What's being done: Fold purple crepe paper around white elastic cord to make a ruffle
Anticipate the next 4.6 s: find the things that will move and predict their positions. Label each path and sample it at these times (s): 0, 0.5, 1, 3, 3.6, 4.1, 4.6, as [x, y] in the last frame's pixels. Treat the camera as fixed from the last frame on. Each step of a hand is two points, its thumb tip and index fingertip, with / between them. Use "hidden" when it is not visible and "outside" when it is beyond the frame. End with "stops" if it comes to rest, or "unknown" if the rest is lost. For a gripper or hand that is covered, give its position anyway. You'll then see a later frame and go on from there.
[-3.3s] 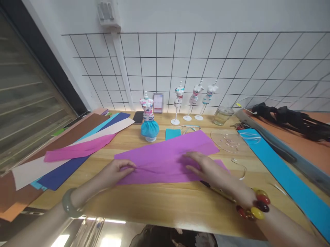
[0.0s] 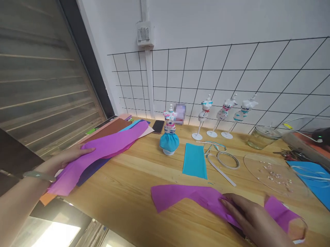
wide purple crepe paper sheet: [106, 148] [110, 152] [116, 161] stops
narrow purple crepe paper strip: [217, 201] [214, 202] [201, 201] hidden [164, 186] [166, 192] [166, 192]
black and yellow thread snips: hidden hidden hidden [247, 233] [275, 232] [268, 217] [266, 223]
left hand: [98, 144]/[99, 146] [115, 151]/[113, 137] [179, 193]/[191, 182] unknown
right hand: [223, 205]/[218, 203] [221, 206]/[217, 206] [205, 198]/[200, 197] [250, 235]/[241, 223] outside [280, 237]/[277, 241] [216, 241]/[215, 211]

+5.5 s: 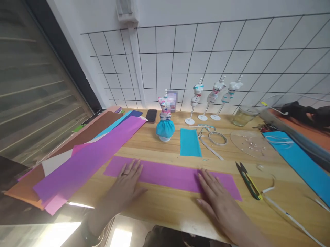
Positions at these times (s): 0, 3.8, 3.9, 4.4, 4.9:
right hand: [200, 199]/[199, 175] [180, 158]/[179, 154] [181, 164]/[178, 156] [199, 188]/[196, 167] [250, 144]/[243, 143]

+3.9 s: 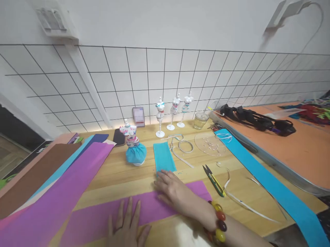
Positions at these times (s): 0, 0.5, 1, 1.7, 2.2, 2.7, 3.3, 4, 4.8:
white elastic cord: [240, 202] [240, 202] [240, 202] [240, 202] [240, 202] [237, 199] [241, 203] [291, 184] hidden
left hand: [141, 223]/[138, 203] [144, 221]/[138, 201] [144, 219]/[138, 200] [142, 223]/[138, 202] [157, 231]/[157, 211] [159, 232]/[160, 213] [158, 232]/[161, 214] [194, 221]/[192, 201] [263, 215]/[270, 207]
right hand: [159, 195]/[154, 186] [180, 214]/[174, 189] [208, 155]/[204, 152] [232, 172]/[232, 176] [222, 165]/[224, 170] [219, 159]/[219, 156] [235, 158]/[234, 160] [295, 159]/[285, 161] unknown

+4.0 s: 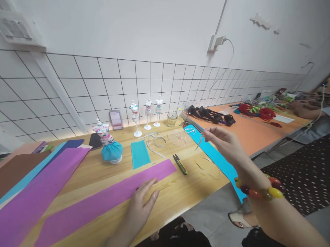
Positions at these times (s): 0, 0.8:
white elastic cord: [199, 145] [149, 152]
left hand: [157, 191]/[157, 179] [165, 154]/[177, 155]
right hand: [205, 133]/[204, 136] [180, 63]/[182, 77]

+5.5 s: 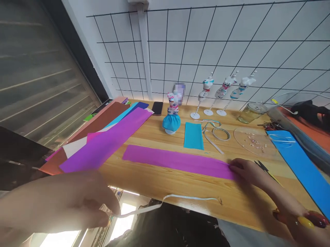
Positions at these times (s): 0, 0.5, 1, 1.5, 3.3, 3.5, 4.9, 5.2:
white elastic cord: hidden hidden [172, 197] [196, 194] [195, 196] [191, 194] [179, 162] [178, 159]
right hand: [230, 165]/[228, 167] [216, 174]/[206, 163] [179, 199]/[184, 210] [204, 193]/[210, 205] unknown

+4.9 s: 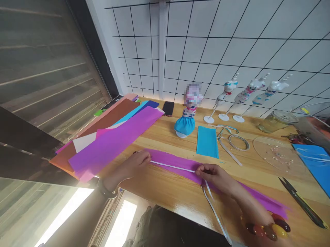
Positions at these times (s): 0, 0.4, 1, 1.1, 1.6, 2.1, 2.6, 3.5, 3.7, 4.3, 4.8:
left hand: [151, 157]/[150, 163] [151, 156]/[150, 162] [147, 161]/[143, 165] [146, 161]/[142, 165] [145, 163]/[142, 167] [146, 162]/[142, 166] [145, 163]/[141, 165] stops

